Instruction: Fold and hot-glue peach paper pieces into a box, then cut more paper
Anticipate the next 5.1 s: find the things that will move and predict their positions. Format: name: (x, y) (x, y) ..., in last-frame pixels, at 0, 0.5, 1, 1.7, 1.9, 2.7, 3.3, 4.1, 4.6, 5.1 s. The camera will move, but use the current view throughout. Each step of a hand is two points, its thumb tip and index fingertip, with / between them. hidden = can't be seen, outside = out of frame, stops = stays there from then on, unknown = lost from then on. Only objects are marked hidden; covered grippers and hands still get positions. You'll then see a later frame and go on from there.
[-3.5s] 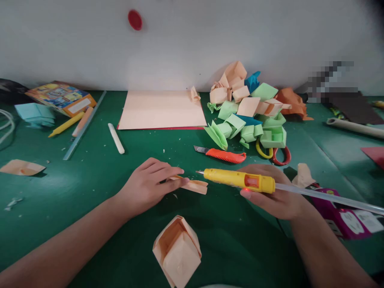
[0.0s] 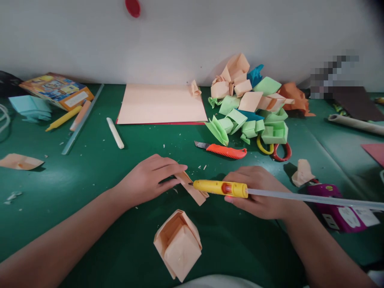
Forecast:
yellow hot glue gun: (221, 188) (227, 193) (224, 196) (227, 194) (228, 194) (229, 190) (226, 193) (222, 189) (222, 186) (225, 185)
left hand: (178, 179)/(187, 169) (179, 180)/(182, 176) (181, 186)/(186, 178) (184, 183)/(185, 185) (184, 186)/(184, 190) (185, 190)/(198, 187) (185, 194)/(193, 194) (181, 194)/(193, 196) (180, 195)/(191, 198) (181, 194)/(189, 196)
right hand: (224, 197)/(227, 193) (233, 203)/(228, 197) (233, 203)/(226, 198) (236, 202)/(231, 197) (238, 201)/(233, 198) (237, 198)/(230, 194) (234, 199)/(229, 196) (226, 199)/(229, 197) (225, 196)/(227, 194) (228, 194)/(233, 195)

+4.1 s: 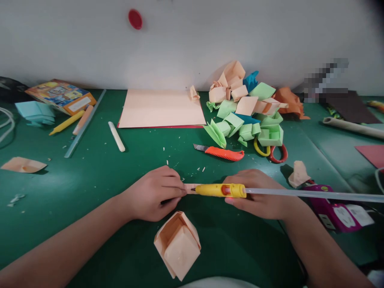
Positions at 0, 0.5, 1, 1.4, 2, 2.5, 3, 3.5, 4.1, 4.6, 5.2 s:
yellow hot glue gun: (221, 190) (221, 187) (223, 187) (218, 189) (224, 186) (221, 190) (222, 191) (222, 190) (229, 189) (231, 184) (234, 178)
left hand: (181, 196)/(192, 197) (180, 197)/(190, 199) (180, 195)/(188, 198) (180, 196)/(189, 197) (180, 194)/(188, 198) (181, 194)/(191, 196) (181, 195)/(192, 197) (180, 195)/(190, 199) (180, 194)/(188, 199) (181, 194)/(190, 195) (179, 186)/(189, 186)
right hand: (224, 200)/(228, 198) (223, 197)/(226, 195) (226, 195)/(231, 196) (222, 198)/(226, 197) (227, 193)/(233, 194) (223, 199)/(229, 198) (225, 199)/(232, 200) (225, 198)/(233, 198) (231, 196)/(242, 197) unknown

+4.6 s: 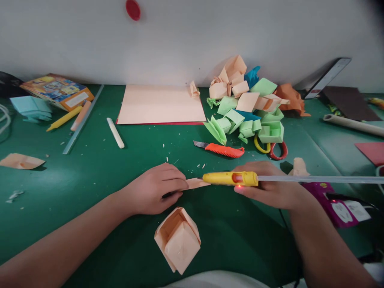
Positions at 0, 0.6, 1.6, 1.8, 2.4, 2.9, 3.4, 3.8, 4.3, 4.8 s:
yellow hot glue gun: (231, 180) (233, 175) (230, 175) (230, 176) (220, 180) (226, 184) (226, 190) (223, 189) (223, 191) (223, 185)
folded peach paper strip: (193, 184) (193, 182) (188, 175) (188, 174) (187, 175) (188, 175) (189, 176) (189, 176) (189, 176) (189, 180)
left hand: (181, 191)/(189, 191) (179, 183)/(189, 183) (181, 177)/(185, 176) (180, 175)/(182, 178) (181, 179)/(183, 179) (180, 177)/(182, 179) (181, 176)/(182, 179) (181, 177)/(183, 179) (180, 178)/(182, 179) (180, 185)/(184, 187)

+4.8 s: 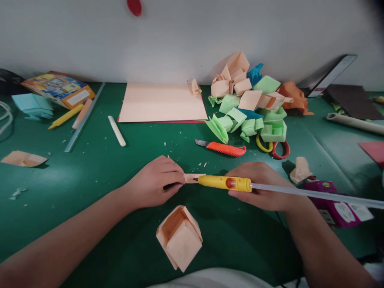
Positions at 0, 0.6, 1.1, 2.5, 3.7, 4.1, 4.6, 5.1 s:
yellow hot glue gun: (225, 183) (223, 186) (220, 185) (231, 182) (223, 182) (222, 191) (220, 188) (228, 181)
left hand: (181, 183)/(185, 185) (182, 179)/(183, 181) (181, 180)/(184, 181) (182, 182)/(186, 181) (181, 174)/(184, 172) (180, 174)/(184, 173) (180, 174)/(184, 173) (181, 182)/(185, 182)
right hand: (228, 192)/(226, 186) (226, 194)/(230, 193) (224, 193)/(223, 189) (233, 189)/(236, 189) (228, 189)/(226, 186) (226, 199)/(224, 196) (224, 196)/(222, 191) (230, 191)/(226, 185)

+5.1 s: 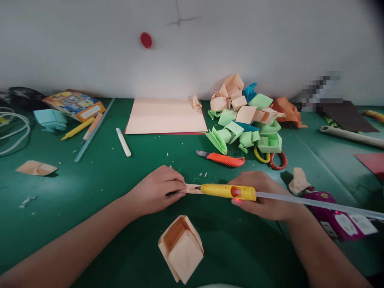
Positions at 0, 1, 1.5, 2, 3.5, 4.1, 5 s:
yellow hot glue gun: (229, 191) (220, 191) (220, 191) (222, 191) (224, 186) stops
right hand: (231, 200)/(227, 195) (222, 198)/(228, 199) (221, 198)/(231, 201) (224, 197)/(235, 200) (226, 194)/(236, 198) (227, 195)/(237, 198) (227, 196)/(239, 199)

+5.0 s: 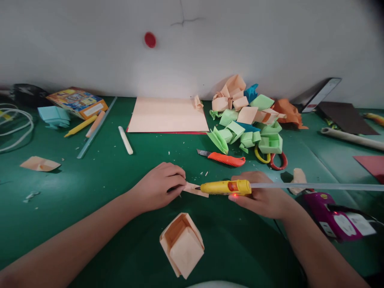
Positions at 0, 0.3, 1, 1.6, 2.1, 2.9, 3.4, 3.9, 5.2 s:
right hand: (228, 194)/(239, 198) (227, 194)/(237, 197) (228, 193)/(238, 197) (228, 200)/(222, 190) (229, 196)/(235, 199) (228, 201)/(227, 196) (227, 200)/(237, 201) (228, 198)/(227, 194) (228, 198)/(233, 198)

